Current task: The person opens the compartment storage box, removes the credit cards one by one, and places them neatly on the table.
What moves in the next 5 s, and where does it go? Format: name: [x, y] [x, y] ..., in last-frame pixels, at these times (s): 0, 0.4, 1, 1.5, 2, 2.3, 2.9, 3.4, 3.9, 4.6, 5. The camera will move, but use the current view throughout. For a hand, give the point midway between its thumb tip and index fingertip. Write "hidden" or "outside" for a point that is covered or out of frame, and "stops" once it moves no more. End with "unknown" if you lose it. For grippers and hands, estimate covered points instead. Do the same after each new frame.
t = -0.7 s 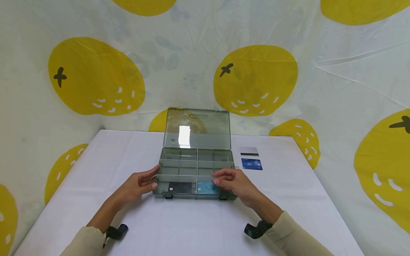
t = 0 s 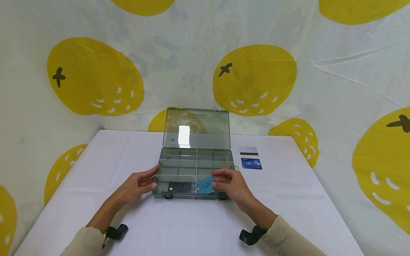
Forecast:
light blue credit card: [208, 186] [207, 186] [215, 182] [238, 170] [252, 168] [253, 172] [254, 176] stops
right hand: [216, 180] [213, 182] [227, 178] [251, 166] [264, 165] [265, 169] [267, 173] [266, 170] [239, 170] [202, 179] [186, 181]

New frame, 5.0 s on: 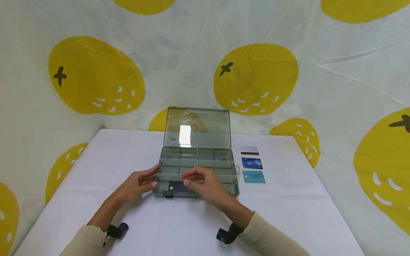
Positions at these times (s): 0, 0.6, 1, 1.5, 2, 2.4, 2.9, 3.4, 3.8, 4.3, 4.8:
black credit card: [180, 186] [178, 188] [174, 187] [168, 186] [167, 185] [167, 184] [167, 183] [166, 182] [167, 182] [173, 176] [198, 171]
right hand: [186, 180] [173, 182] [171, 182] [170, 181] [170, 181] [170, 181] [171, 182] [168, 181] [171, 181] [187, 175] [212, 170]

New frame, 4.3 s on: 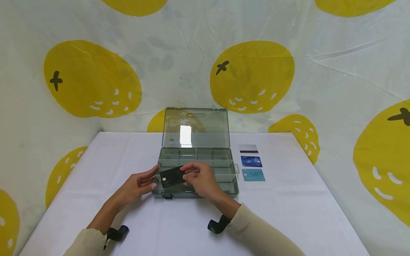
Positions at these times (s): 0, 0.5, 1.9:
black credit card: [172, 176] [197, 171] [253, 181]
right hand: [185, 175] [211, 170] [267, 180]

